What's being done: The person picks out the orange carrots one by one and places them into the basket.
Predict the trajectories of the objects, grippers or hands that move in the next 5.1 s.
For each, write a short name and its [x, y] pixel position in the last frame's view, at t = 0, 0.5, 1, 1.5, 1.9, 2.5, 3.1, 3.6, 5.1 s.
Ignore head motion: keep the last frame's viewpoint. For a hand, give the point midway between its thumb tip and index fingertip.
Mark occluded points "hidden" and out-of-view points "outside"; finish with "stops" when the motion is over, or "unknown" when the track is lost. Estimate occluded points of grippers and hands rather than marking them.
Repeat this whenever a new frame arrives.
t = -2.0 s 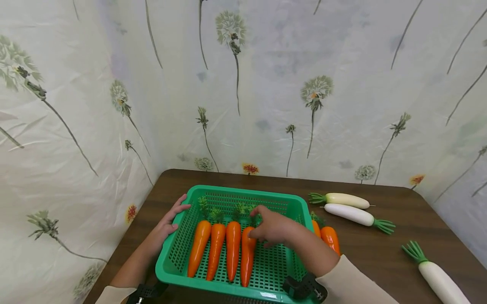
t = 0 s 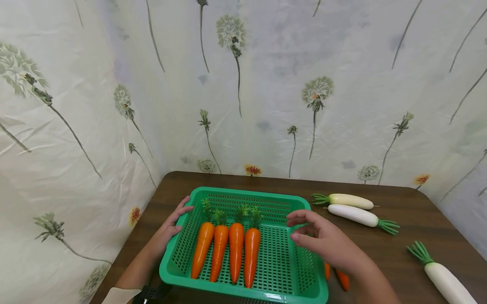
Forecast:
orange carrot: [342, 275] [342, 275] [342, 275] [342, 275] [342, 275] [342, 275] [338, 258] [338, 260] [336, 256]
right hand: [297, 224] [314, 221] [325, 216] [328, 223] [337, 224] [341, 227] [336, 233] [336, 233] [339, 229]

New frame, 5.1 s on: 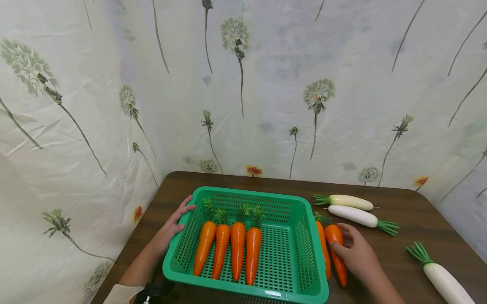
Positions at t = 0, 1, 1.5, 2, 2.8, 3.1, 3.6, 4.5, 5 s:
orange carrot: [337, 252] [338, 244] [336, 243] [331, 243] [327, 237] [317, 236] [311, 234] [295, 227] [283, 225]
right hand: [339, 229] [343, 221] [342, 220] [336, 217] [330, 210] [322, 209] [314, 208] [300, 201] [288, 203]

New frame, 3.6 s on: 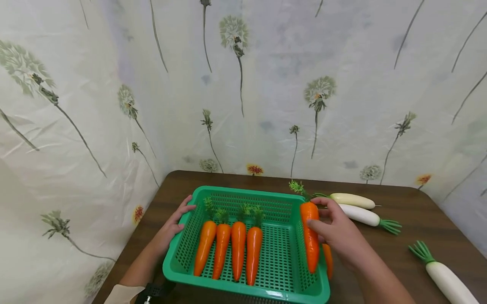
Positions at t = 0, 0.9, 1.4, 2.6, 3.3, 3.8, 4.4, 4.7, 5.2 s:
orange carrot: [311, 234] [296, 227] [283, 225] [274, 236] [274, 242] [273, 244] [274, 252] stops
right hand: [315, 208] [301, 201] [288, 202] [279, 214] [277, 219] stops

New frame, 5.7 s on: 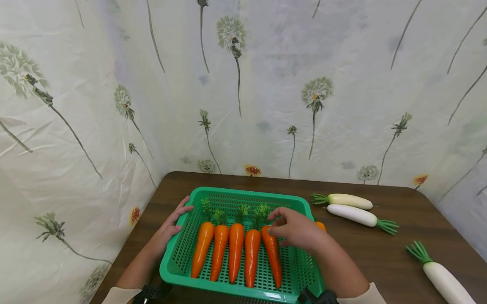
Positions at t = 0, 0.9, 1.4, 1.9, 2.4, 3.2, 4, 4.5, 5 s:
orange carrot: [320, 227] [320, 227] [320, 227] [320, 227] [320, 227] [323, 249] stops
right hand: [276, 223] [290, 222] [307, 216] [323, 213] [325, 220] [327, 229] stops

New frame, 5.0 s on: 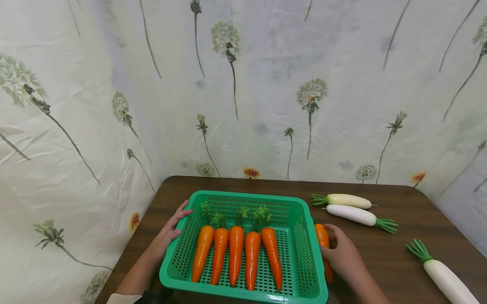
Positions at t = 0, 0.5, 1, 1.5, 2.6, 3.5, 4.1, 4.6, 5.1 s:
orange carrot: [324, 250] [324, 250] [324, 250] [324, 250] [325, 246] [324, 241] [325, 239] [324, 237] [323, 234]
right hand: [327, 231] [327, 231] [327, 230] [328, 230] [330, 227] [330, 220] [331, 218] [332, 215] [330, 211]

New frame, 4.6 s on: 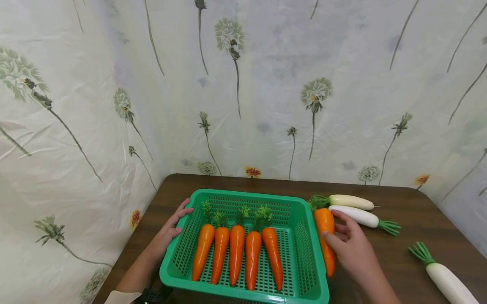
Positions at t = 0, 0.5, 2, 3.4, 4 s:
orange carrot: [326, 238] [325, 236] [301, 231] [294, 233] [289, 259]
right hand: [334, 217] [332, 212] [307, 210] [299, 213] [300, 214]

